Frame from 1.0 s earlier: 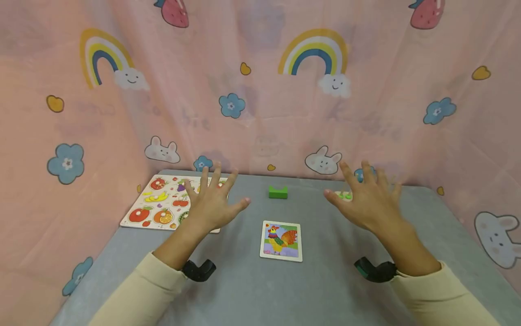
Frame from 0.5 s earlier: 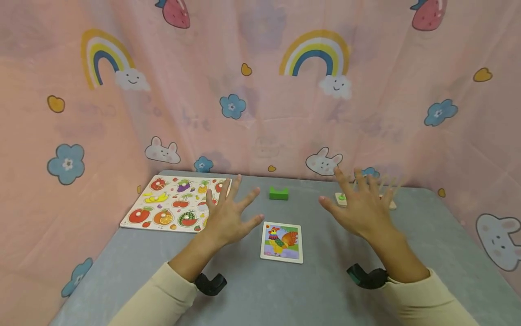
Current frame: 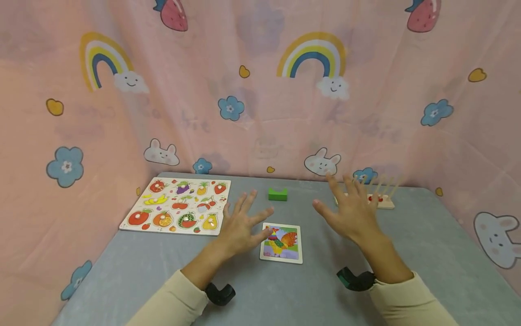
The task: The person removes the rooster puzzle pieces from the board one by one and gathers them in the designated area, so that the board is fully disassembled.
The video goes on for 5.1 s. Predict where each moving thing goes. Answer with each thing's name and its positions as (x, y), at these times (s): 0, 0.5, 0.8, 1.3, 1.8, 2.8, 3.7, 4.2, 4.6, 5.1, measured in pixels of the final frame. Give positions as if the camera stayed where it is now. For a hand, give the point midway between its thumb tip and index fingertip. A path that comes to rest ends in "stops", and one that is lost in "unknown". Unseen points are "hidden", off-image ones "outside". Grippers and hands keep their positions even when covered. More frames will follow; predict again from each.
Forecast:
left hand: (280, 219) (284, 233) (285, 240) (284, 245) stops
right hand: (328, 186) (320, 192) (314, 196) (298, 202) (285, 214) (277, 230) stops

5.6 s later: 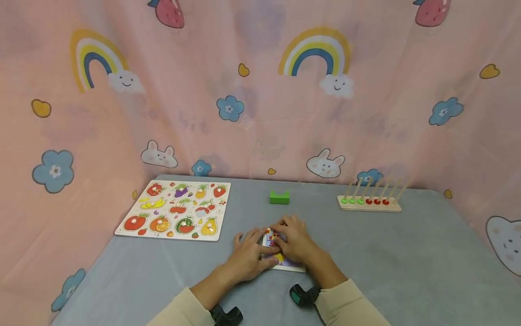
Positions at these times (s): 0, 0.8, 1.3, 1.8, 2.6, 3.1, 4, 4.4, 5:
puzzle piece with rooster head and sun: (274, 235) (296, 222) (325, 220) (342, 224) (345, 236) (346, 238) (345, 236) (344, 229) (340, 228)
right hand: (278, 232) (305, 221) (335, 219) (351, 222) (353, 233) (353, 235) (354, 233) (354, 226) (351, 225)

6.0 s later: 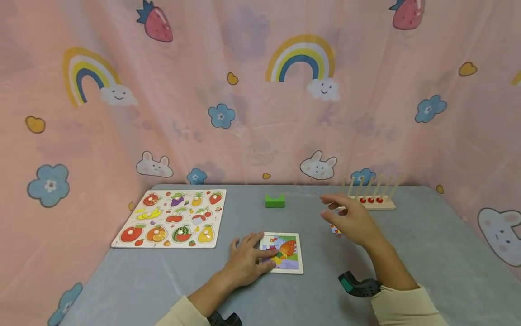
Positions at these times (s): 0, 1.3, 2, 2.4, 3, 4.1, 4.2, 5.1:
right hand: (327, 204) (287, 229) (287, 241) (286, 240) stops

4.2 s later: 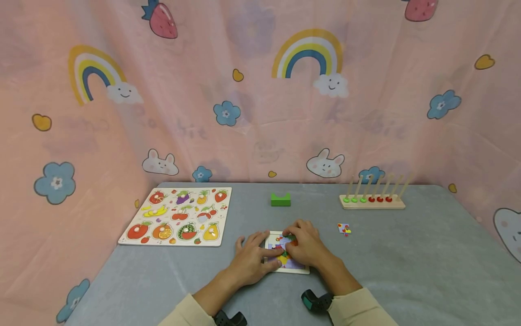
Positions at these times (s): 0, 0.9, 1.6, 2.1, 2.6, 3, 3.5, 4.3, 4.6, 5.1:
light blue puzzle piece: (283, 239) (284, 239) (283, 238) (285, 237) (298, 223) (319, 217) (348, 216) (368, 225) (369, 228) (369, 229)
right hand: (292, 239) (290, 237) (292, 237) (293, 234) (306, 221) (328, 216) (356, 215) (376, 221) (377, 225) (379, 216)

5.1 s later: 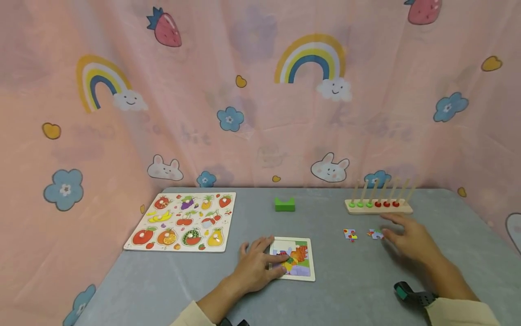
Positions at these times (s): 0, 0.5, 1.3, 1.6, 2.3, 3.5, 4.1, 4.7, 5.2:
green and orange puzzle piece: (302, 247) (302, 247) (302, 247) (302, 247) (302, 247) (302, 246) (302, 245) (305, 229) (346, 214)
right hand: (386, 221) (363, 209) (321, 217) (311, 224) (306, 239) (306, 245) (308, 242) (313, 226) (354, 210)

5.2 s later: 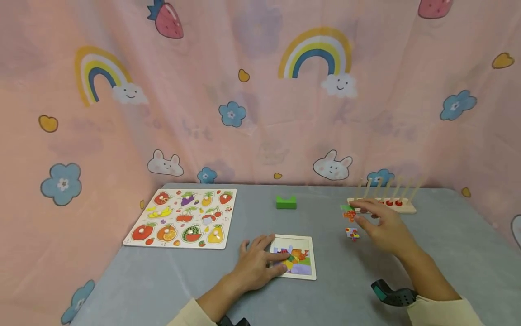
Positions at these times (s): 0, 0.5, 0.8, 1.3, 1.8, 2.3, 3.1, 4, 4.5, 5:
green and orange puzzle piece: (348, 213) (387, 216) (401, 224) (408, 230) (409, 233) stops
left hand: (295, 260) (295, 260) (295, 260) (295, 260) (295, 260) (295, 260) (289, 251) (287, 252) stops
right hand: (357, 209) (394, 212) (407, 220) (414, 225) (416, 230) (414, 221) (358, 215) (304, 228) (293, 233) (288, 242)

